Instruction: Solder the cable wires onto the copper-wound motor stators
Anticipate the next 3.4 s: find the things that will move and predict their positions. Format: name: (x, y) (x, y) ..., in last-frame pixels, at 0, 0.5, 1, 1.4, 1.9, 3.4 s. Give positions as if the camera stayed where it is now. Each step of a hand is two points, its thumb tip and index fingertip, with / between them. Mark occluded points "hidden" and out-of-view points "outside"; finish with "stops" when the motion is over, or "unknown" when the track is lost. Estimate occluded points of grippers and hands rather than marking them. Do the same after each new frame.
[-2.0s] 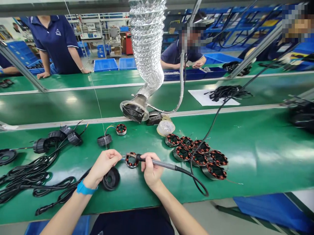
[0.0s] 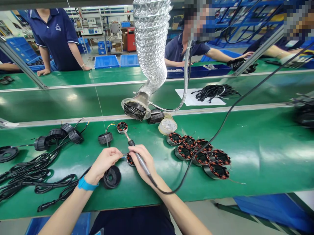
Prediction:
soldering iron: (139, 159) (133, 159) (135, 162) (134, 162) (135, 163) (157, 163)
black cable with round motor cap: (112, 176) (111, 178) (111, 183) (113, 182) (113, 180) (111, 178)
left hand: (125, 155)/(122, 158) (126, 156)/(123, 160) (128, 160)/(124, 164) (130, 162)/(125, 165) (129, 158)/(125, 163) (126, 157)/(122, 161)
right hand: (133, 154)/(129, 149) (128, 155)/(122, 149) (130, 159)/(124, 152) (130, 160)/(123, 153) (130, 160)/(124, 154) (151, 158)/(145, 159)

